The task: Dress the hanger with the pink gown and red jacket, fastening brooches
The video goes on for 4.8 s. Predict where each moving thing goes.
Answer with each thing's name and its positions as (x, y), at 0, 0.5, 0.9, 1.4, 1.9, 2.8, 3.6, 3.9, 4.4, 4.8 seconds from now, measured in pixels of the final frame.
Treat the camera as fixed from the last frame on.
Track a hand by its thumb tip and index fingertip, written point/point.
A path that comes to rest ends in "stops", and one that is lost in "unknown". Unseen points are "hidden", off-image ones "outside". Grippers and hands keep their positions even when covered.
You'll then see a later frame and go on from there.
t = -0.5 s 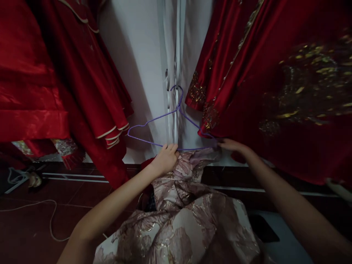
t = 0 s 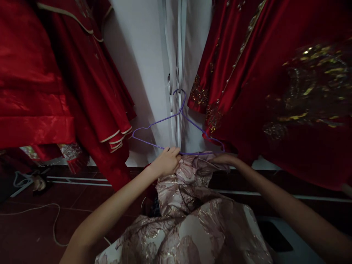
red jacket with brooches: (150, 189) (150, 189) (150, 189) (150, 189) (150, 189) (150, 189) (150, 173) (150, 171) (135, 164) (154, 153)
left hand: (181, 165)/(178, 161) (178, 163)/(176, 161) (194, 163)/(192, 161) (197, 155)/(195, 154) (147, 146)/(146, 144) (145, 139)/(147, 139) (159, 188)/(159, 175) (156, 179)/(157, 175) (145, 131)/(144, 132) (179, 113)/(177, 114)

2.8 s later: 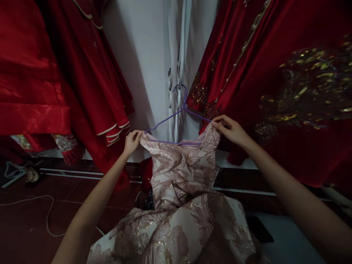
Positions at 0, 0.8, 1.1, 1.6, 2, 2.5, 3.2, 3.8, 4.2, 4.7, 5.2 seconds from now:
red jacket with brooches: (147, 172) (146, 167) (146, 165) (131, 157) (151, 146) (154, 150) (152, 147) (163, 147) (188, 136) (178, 136) (180, 141)
purple wire hanger: (183, 123) (180, 124) (180, 124) (183, 123) (183, 123) (179, 124) (178, 124) (185, 122) (182, 112) stops
left hand: (143, 133)/(144, 133) (155, 182)/(154, 170) (151, 173)/(153, 169) (143, 125)/(142, 126) (178, 109)/(176, 109) (164, 115)/(164, 117) (165, 114)/(162, 120) (170, 122)/(168, 120) (168, 123)/(168, 120) (176, 142)/(179, 136) (178, 148)/(171, 145)
right hand: (213, 124)/(212, 123) (208, 127)/(207, 126) (207, 127)/(207, 126) (211, 125)/(210, 125) (209, 128)/(210, 129) (175, 133)/(171, 135) (184, 130)/(182, 124) (240, 133)/(237, 129) (187, 144)/(182, 140) (186, 146)/(185, 141) (183, 152)/(183, 143)

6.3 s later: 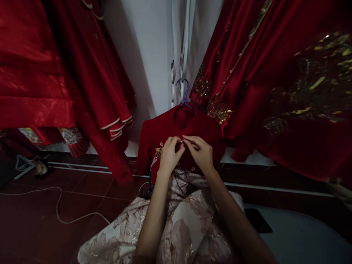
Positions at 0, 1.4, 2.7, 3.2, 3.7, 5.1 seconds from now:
left hand: (183, 146)/(183, 145) (174, 151)/(177, 151) (168, 161)/(169, 160) (171, 162)/(169, 161) (169, 162)/(169, 161) (162, 151)/(160, 145)
right hand: (188, 143)/(183, 137) (193, 152)/(192, 155) (193, 153)/(195, 148) (182, 164)/(182, 158) (168, 162)/(172, 159) (164, 148)/(167, 149)

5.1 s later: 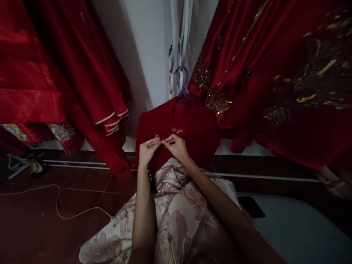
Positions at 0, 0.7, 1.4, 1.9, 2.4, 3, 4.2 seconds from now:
left hand: (161, 144)/(159, 139) (156, 148)/(157, 143) (161, 161)/(158, 153) (159, 150)/(157, 148) (165, 162)/(165, 152) (166, 158)/(162, 155) (161, 159)/(159, 155)
right hand: (163, 142)/(166, 142) (172, 146)/(169, 145) (179, 159)/(179, 157) (181, 152)/(181, 149) (181, 154)/(180, 151) (169, 154)/(168, 151) (176, 152)/(176, 148)

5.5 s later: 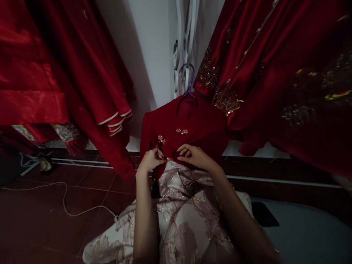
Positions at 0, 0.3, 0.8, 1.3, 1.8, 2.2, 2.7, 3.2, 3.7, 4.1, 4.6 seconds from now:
red jacket with brooches: (184, 135) (183, 135) (184, 135) (184, 135) (184, 135) (187, 136) (189, 137) (189, 137) (189, 135) (190, 135) (188, 114)
left hand: (165, 162)/(163, 157) (167, 162)/(166, 159) (169, 159)/(167, 157) (164, 142)/(166, 142) (166, 143)/(164, 142) (181, 133)/(182, 131) (187, 133)/(187, 132) (185, 132)/(186, 135) (187, 131)/(188, 128) (175, 129)/(176, 123) (148, 120)/(149, 110)
right hand: (179, 160)/(178, 153) (178, 159)/(177, 155) (174, 160)/(173, 156) (183, 166)/(181, 162) (184, 166)/(182, 163) (191, 169)/(189, 165) (200, 167)/(196, 164) (190, 143)/(190, 142) (199, 122)/(200, 120) (190, 116)/(189, 111) (206, 117)/(216, 120)

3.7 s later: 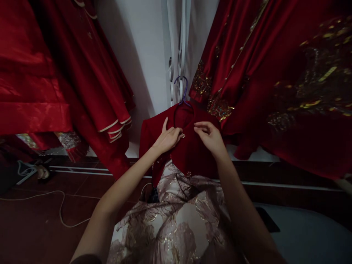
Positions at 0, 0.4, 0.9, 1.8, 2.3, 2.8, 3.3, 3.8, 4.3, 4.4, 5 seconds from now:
pink floral gown: (180, 199) (180, 199) (180, 199) (184, 194) (182, 193) (184, 195) (183, 195) (185, 193) stops
red jacket with brooches: (183, 141) (184, 141) (183, 121) (147, 167) stops
purple wire hanger: (183, 102) (183, 102) (183, 102) (183, 102) (183, 102) (182, 119) (182, 122) (186, 119) stops
left hand: (183, 137)/(184, 134) (172, 135)/(173, 130) (146, 127)/(148, 118) (155, 121)/(156, 124) (152, 149)/(150, 150) (195, 151)/(196, 148) (193, 158)/(194, 157) (199, 148)/(200, 148) (148, 134)/(147, 134) (145, 136)/(145, 137) (141, 137)/(143, 138)
right hand: (194, 128)/(195, 126) (185, 123)/(184, 118) (200, 123)/(210, 126) (219, 122)/(217, 121) (224, 142)/(223, 143) (243, 133)/(241, 134) (244, 126)/(242, 127) (222, 115)/(224, 117) stops

